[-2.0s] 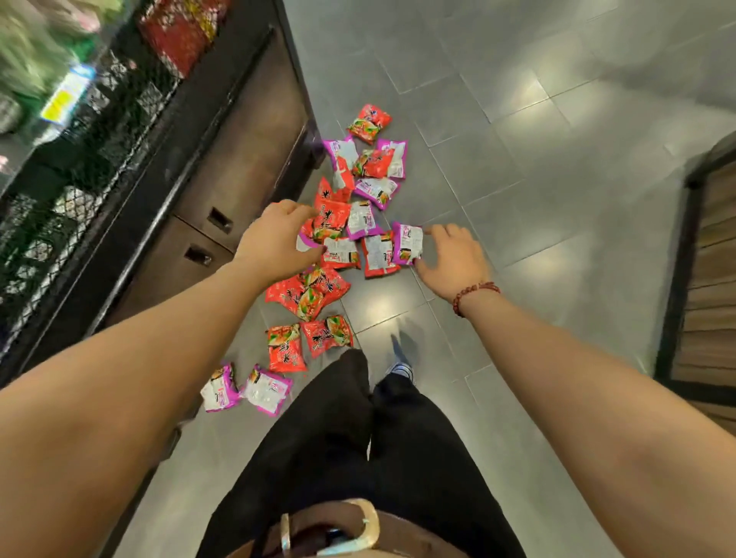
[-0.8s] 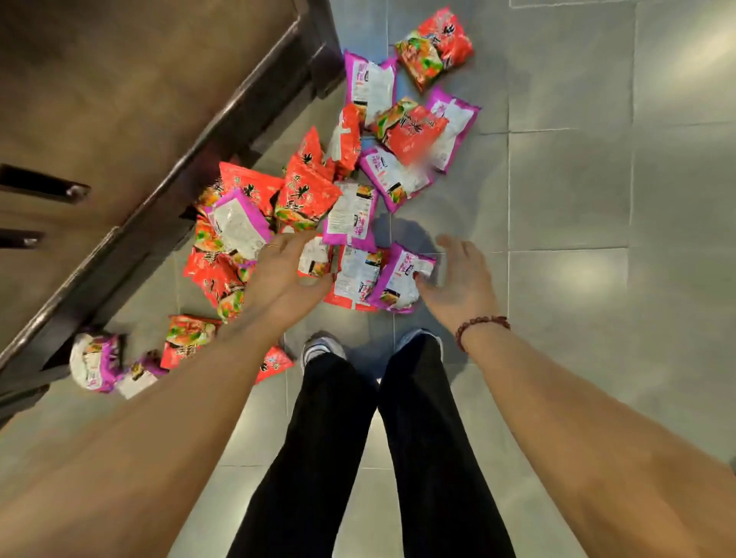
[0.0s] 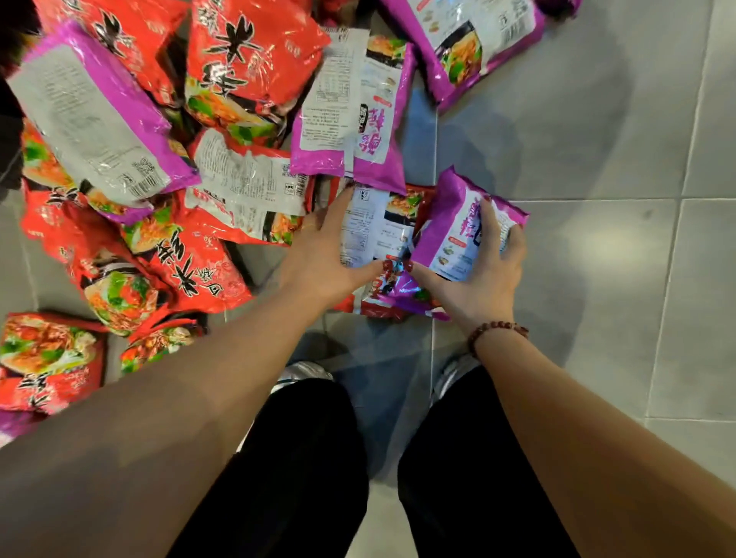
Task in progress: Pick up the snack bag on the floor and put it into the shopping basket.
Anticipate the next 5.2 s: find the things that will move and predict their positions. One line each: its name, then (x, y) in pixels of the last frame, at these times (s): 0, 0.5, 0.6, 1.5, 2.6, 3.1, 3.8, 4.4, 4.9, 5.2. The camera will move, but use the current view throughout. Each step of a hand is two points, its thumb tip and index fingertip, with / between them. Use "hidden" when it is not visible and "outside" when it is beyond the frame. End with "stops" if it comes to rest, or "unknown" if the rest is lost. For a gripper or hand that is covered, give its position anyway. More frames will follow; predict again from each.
red snack bag with white back label: (377, 247) (354, 252) (335, 268) hidden hidden hidden hidden hidden hidden hidden
purple and white snack bag: (458, 242) (450, 249) (443, 253) hidden hidden hidden hidden hidden hidden hidden
left hand: (384, 264)/(350, 186) (354, 265)/(339, 192) (334, 277)/(313, 197) unknown
right hand: (412, 262)/(484, 200) (422, 275)/(456, 203) (414, 287)/(449, 201) unknown

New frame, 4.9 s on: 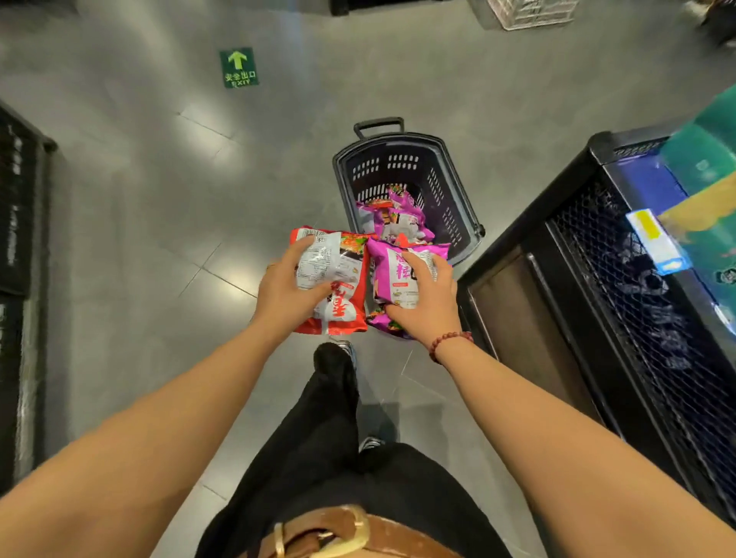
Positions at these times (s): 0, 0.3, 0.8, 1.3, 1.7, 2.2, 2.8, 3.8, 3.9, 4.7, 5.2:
red snack bag with white back label: (331, 281) (352, 197) (389, 140) (387, 133) (380, 160) (377, 184) (385, 145) hidden hidden hidden hidden
purple and white snack bag: (403, 283) (415, 206) (441, 139) (433, 124) (416, 148) (397, 164) (413, 135) hidden hidden hidden hidden
left hand: (331, 279)/(310, 237) (353, 194)/(338, 159) (390, 138)/(374, 109) (386, 130)/(374, 110) (379, 158)/(373, 141) (373, 182)/(375, 168) (394, 136)/(407, 132) (423, 475)/(462, 495) (423, 540)/outside outside outside
right hand: (388, 303)/(406, 252) (400, 226)/(422, 182) (429, 164)/(442, 127) (420, 149)/(433, 122) (406, 172)/(417, 150) (393, 190)/(408, 172) (418, 175)/(438, 172) (384, 541)/outside outside outside outside

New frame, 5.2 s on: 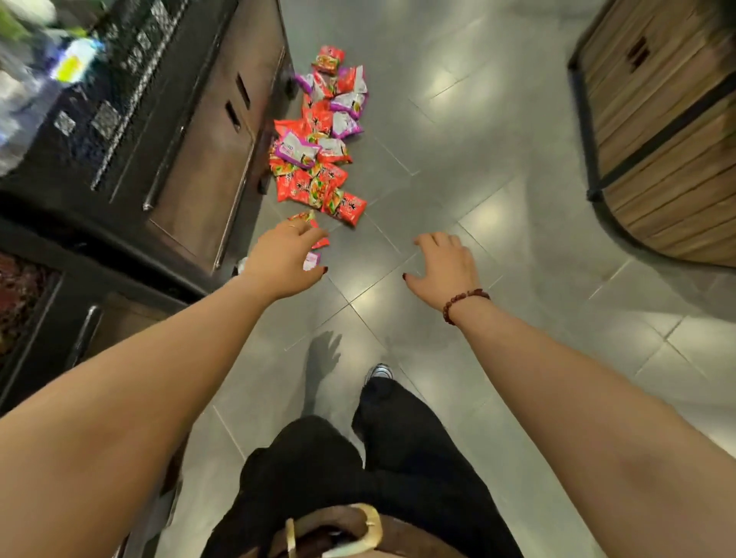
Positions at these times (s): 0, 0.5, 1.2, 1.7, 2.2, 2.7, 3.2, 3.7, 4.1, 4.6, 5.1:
red snack bag with noodle picture: (345, 81) (345, 81) (345, 81) (345, 81) (345, 81) (345, 81) (345, 81) (341, 80) (340, 92) (339, 87) (331, 40)
purple and white snack bag: (359, 79) (359, 79) (359, 79) (359, 79) (359, 79) (359, 79) (359, 79) (352, 82) (357, 90) (355, 83) (337, 25)
left hand: (325, 268)/(324, 232) (346, 129)/(347, 100) (370, 2)/outside outside outside outside (331, 23)/(315, 24) (342, 72)/(325, 76) (348, 84)/(326, 86) (347, 80)/(327, 78) (342, 30)/(317, 30)
right hand: (407, 270)/(416, 240) (408, 128)/(413, 103) (425, 5)/outside outside outside outside (349, 9)/(342, 7) (350, 74)/(341, 68) (350, 83)/(341, 82) (350, 64)/(348, 70) outside/(333, 4)

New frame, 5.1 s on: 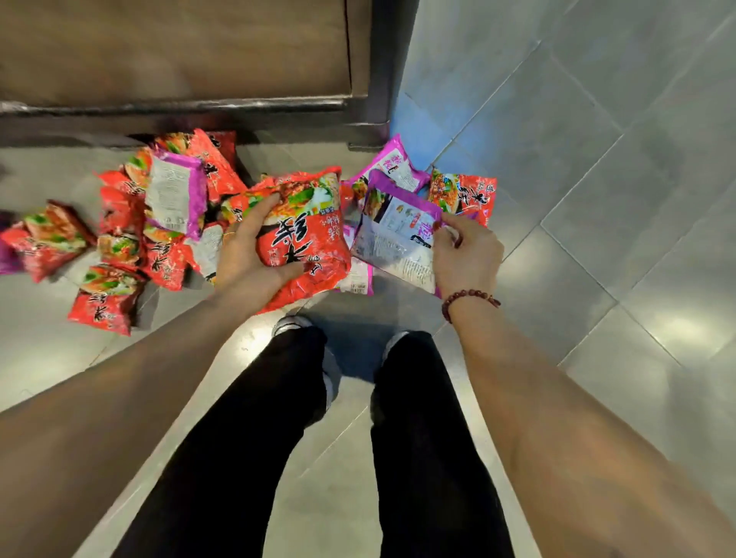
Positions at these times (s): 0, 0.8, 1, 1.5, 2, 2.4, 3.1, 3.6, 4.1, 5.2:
red snack bag with noodle picture: (299, 236) outside outside outside hidden hidden hidden hidden hidden outside
purple and white snack bag: (399, 234) outside outside outside outside outside outside outside outside outside

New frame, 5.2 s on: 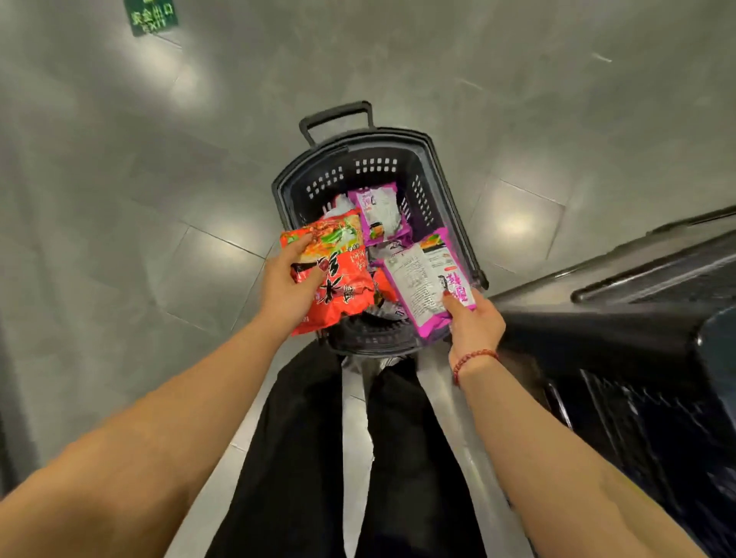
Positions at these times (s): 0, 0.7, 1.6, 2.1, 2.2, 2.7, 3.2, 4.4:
red snack bag with noodle picture: (332, 270) (359, 253) (396, 348) hidden hidden hidden hidden hidden
purple and white snack bag: (428, 282) (410, 255) (409, 243) (409, 243) (409, 243) hidden hidden hidden
left hand: (320, 267)/(312, 235) (347, 254)/(346, 232) (398, 369)/(427, 338) outside outside outside outside outside
right hand: (441, 298)/(450, 290) (398, 269)/(426, 270) (447, 423)/(491, 408) outside outside outside outside outside

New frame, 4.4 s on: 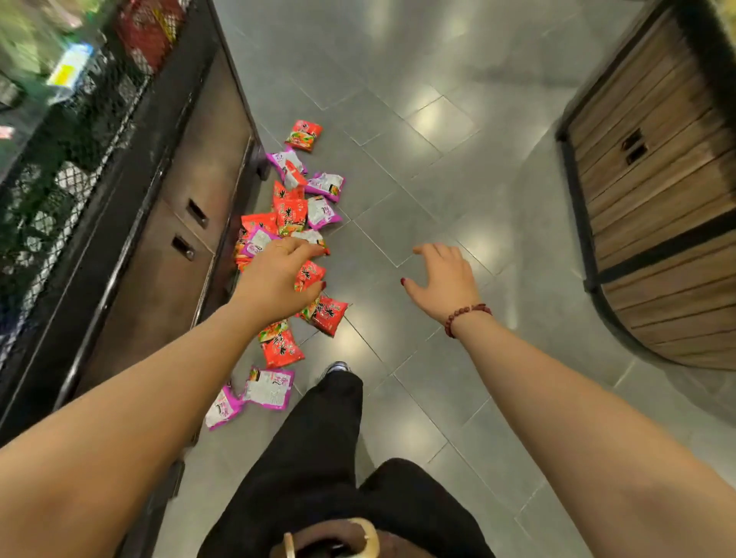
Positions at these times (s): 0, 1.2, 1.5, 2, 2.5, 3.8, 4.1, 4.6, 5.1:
red snack bag with noodle picture: (292, 177) (292, 177) (292, 177) (292, 177) (292, 177) (290, 151) (306, 136) (398, 138) (486, 197)
red snack bag with noodle picture: (304, 135) (304, 135) (304, 135) (304, 135) (304, 135) (296, 115) (301, 97) (332, 97) (373, 161)
left hand: (317, 288)/(317, 254) (332, 54)/(316, 39) (303, 33)/(284, 27) (290, 37)/(271, 51) (305, 135)/(280, 134) (300, 155)/(284, 154) (312, 128)/(300, 143) (398, 136)/(398, 142) (487, 186)/(493, 209)
right hand: (405, 276)/(415, 249) (382, 30)/(377, 15) outside (319, 19)/(308, 17) (311, 101)/(299, 96) (305, 121)/(279, 119) (314, 105)/(280, 102) (347, 101)/(304, 103) (391, 161)/(352, 180)

